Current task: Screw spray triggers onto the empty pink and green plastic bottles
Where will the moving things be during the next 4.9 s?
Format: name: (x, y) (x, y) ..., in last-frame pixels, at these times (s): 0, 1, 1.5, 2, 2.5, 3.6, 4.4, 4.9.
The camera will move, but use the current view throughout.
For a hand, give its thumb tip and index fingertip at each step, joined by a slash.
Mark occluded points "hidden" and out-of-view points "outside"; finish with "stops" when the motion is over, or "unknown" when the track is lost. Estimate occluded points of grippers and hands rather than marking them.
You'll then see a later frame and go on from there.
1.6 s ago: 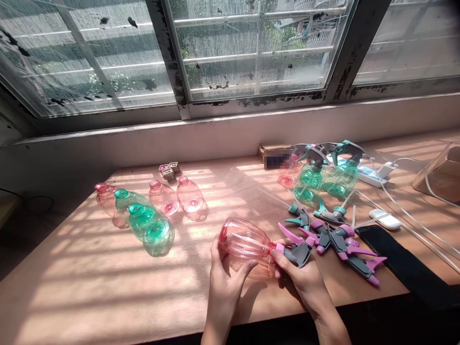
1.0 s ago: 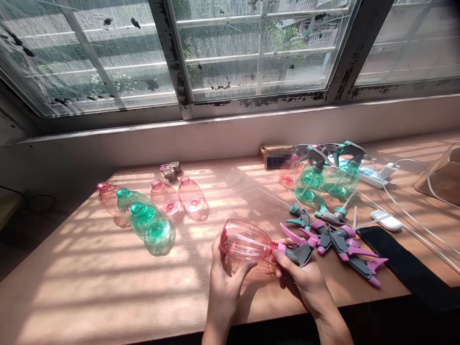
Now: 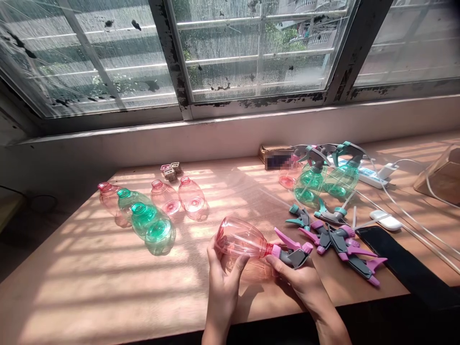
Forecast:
right hand: (269, 252)/(270, 247) (273, 248)/(272, 244) (270, 252)/(272, 252) (271, 252)/(271, 253) (273, 250)/(271, 245) (275, 247)/(273, 243) (276, 245)/(274, 243) (272, 248)/(271, 240)

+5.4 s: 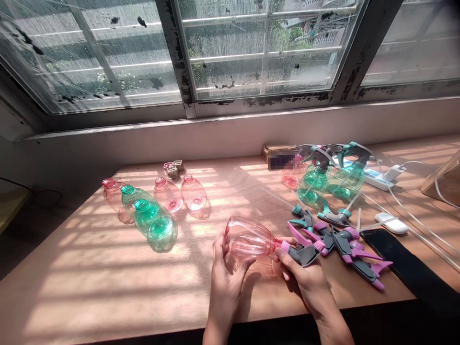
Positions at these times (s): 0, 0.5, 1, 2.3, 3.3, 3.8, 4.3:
right hand: (276, 247)/(275, 240) (273, 249)/(278, 269) unknown

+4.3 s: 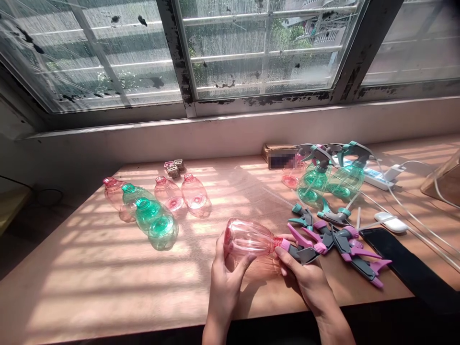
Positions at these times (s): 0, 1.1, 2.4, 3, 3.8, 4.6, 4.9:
right hand: (275, 250)/(275, 245) (278, 246)/(279, 233) (281, 244)/(284, 238) (280, 244)/(284, 238) (281, 244)/(284, 238) (277, 246)/(280, 235) (278, 245)/(279, 234)

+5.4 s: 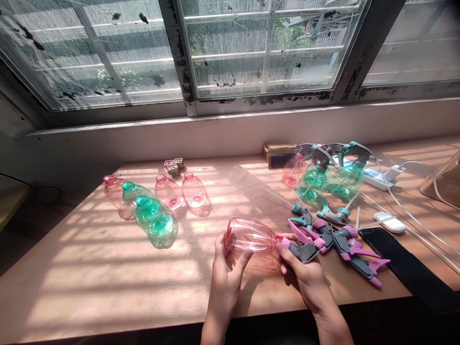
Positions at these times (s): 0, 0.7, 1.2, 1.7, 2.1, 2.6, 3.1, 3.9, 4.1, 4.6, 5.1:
right hand: (278, 243)/(280, 232) (278, 243)/(281, 236) (278, 243)/(280, 231) (278, 243)/(280, 232) (277, 244)/(280, 232) (279, 242)/(281, 231) (278, 243)/(281, 236) (277, 244)/(278, 241) (279, 243)/(280, 242) (280, 247)/(280, 249) (279, 243)/(282, 248)

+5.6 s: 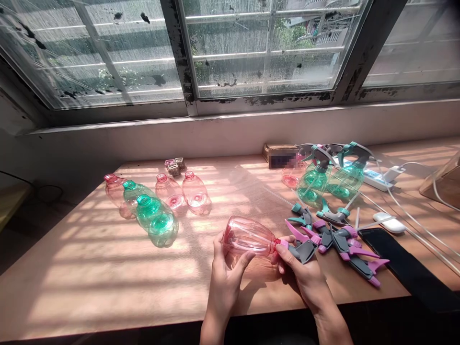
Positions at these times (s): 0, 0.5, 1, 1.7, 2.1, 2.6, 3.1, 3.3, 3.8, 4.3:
right hand: (277, 243)/(280, 246) (279, 242)/(281, 246) (278, 244)/(279, 238) stops

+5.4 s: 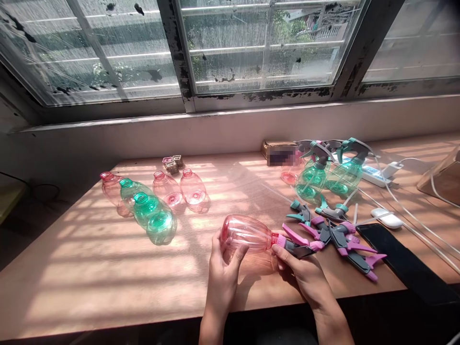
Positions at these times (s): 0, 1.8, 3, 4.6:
pink and grey spray trigger: (298, 247) (293, 250) (289, 250) hidden
left hand: (242, 240)/(229, 224) (231, 238)/(227, 231) (230, 236)/(220, 224) (244, 249)/(238, 229)
right hand: (271, 245)/(281, 269) (269, 255)/(271, 253) (267, 252)/(264, 264) unknown

